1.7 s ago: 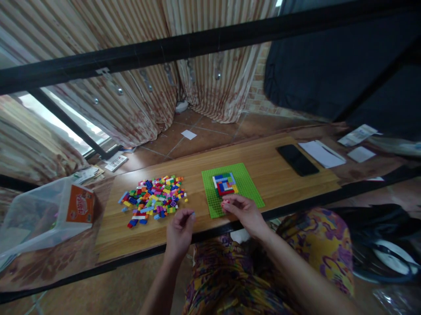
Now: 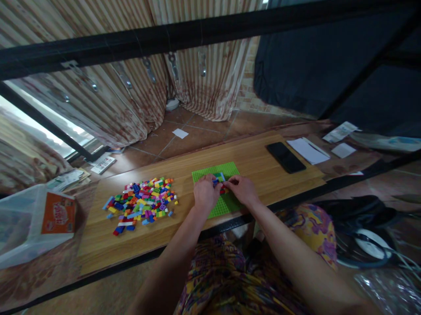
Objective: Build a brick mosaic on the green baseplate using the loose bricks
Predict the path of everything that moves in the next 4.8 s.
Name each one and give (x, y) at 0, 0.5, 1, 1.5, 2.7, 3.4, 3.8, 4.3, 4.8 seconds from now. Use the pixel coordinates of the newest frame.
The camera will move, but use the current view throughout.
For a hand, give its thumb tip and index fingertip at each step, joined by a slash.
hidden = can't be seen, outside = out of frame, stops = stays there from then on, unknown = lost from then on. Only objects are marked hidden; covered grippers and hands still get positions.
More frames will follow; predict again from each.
small purple brick: hidden hidden hidden hidden hidden (205, 207) (211, 210) stops
left hand: (220, 185)/(216, 180) (220, 185)/(216, 183) (188, 203)/(191, 201) (152, 230)/(154, 226) stops
right hand: (224, 181)/(227, 185) (223, 180)/(226, 187) (239, 172)/(235, 179) (197, 212)/(196, 215) (165, 212)/(164, 212) (206, 208)/(204, 206) (213, 211)/(210, 209) (212, 215)/(207, 213) (212, 215)/(208, 212)

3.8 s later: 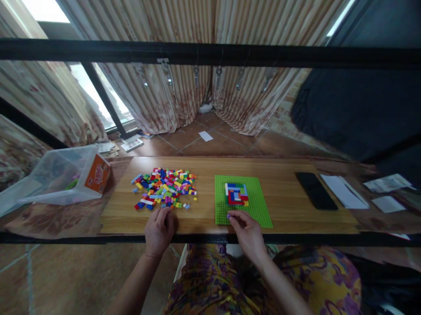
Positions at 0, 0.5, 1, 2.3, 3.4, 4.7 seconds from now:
small purple brick: (228, 216) (227, 219) (227, 218) (200, 225) (249, 209) (244, 198)
right hand: (231, 217)/(227, 215) (228, 220)/(224, 217) (229, 221)/(225, 217) (202, 227)/(193, 224) (250, 212)/(248, 208) (248, 196)/(249, 194)

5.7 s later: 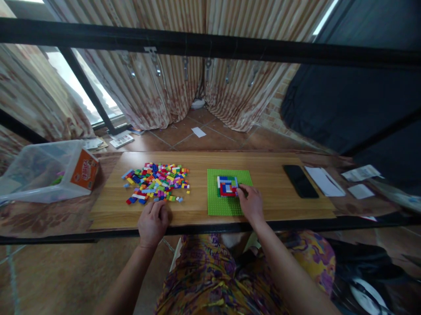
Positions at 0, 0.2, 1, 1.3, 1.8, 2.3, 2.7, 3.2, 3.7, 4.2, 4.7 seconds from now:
dark blue brick: hidden hidden hidden hidden hidden (133, 207) (172, 210) (197, 225) (218, 210) (230, 199) (228, 203)
left hand: (164, 207)/(166, 204) (164, 207)/(166, 204) (140, 210)/(141, 205) (129, 205)/(128, 198) (137, 204)/(137, 198) (133, 205)/(137, 200) (171, 212)/(171, 206) (199, 230)/(195, 221) (177, 207)/(177, 203) (168, 199)/(170, 193) (168, 201)/(169, 195)
right hand: (239, 188)/(238, 187) (237, 189)/(237, 188) (252, 190)/(251, 190) (251, 191)/(251, 190) (250, 193)/(250, 190) (250, 192)/(250, 190) (250, 192)/(249, 189) (196, 230)/(197, 229) (219, 210)/(216, 208) (229, 200)/(229, 197) (228, 203)/(230, 202)

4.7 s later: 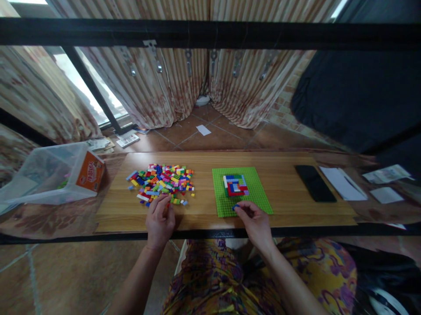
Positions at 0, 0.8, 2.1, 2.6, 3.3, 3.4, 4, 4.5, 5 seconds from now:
dark blue brick: (235, 207) (221, 218) (225, 188) stops
left hand: (172, 205)/(173, 198) (220, 224)/(225, 215) (222, 191)/(227, 187) (227, 189)/(225, 183) (211, 192)/(214, 188) (199, 194)/(203, 191) (195, 196)/(197, 197) (223, 197)/(226, 198) (228, 196)/(227, 195)
right hand: (236, 208)/(237, 206) (223, 217)/(221, 215) (259, 196)/(257, 195) (257, 190)/(256, 188) (256, 194)/(253, 191) stops

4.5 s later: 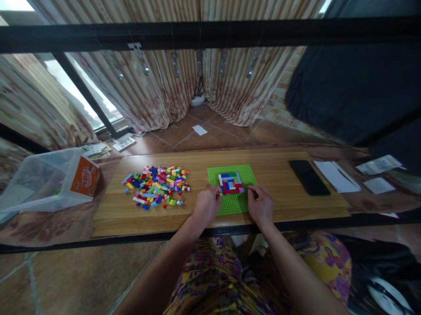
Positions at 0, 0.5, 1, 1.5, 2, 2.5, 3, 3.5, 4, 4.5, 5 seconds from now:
left hand: (218, 196)/(221, 196) (224, 194)/(223, 194) (221, 195)/(222, 193) (223, 190)/(222, 193) (222, 190)/(222, 191) (231, 204)/(230, 192) (228, 204)/(229, 192) (219, 208)/(222, 193) (174, 210)/(175, 202) (137, 208)/(132, 202) (145, 197)/(148, 194)
right hand: (251, 190)/(247, 189) (251, 190)/(247, 189) (251, 191)/(247, 189) (251, 190)/(247, 189) (250, 190)/(247, 189) (250, 190)/(246, 190) (250, 191)/(246, 189) (246, 195)/(243, 192) (247, 200)/(244, 198) (245, 196)/(243, 194) (244, 195)/(241, 194)

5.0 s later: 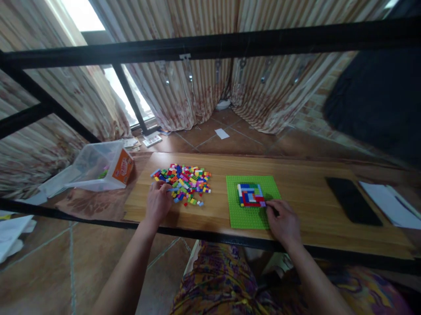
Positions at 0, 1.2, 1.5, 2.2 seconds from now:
long light blue brick: (171, 190) (238, 189) (247, 189) (250, 190)
left hand: (170, 191)/(172, 189) (231, 189)/(236, 190) (243, 188)/(245, 191) (243, 189)/(245, 191)

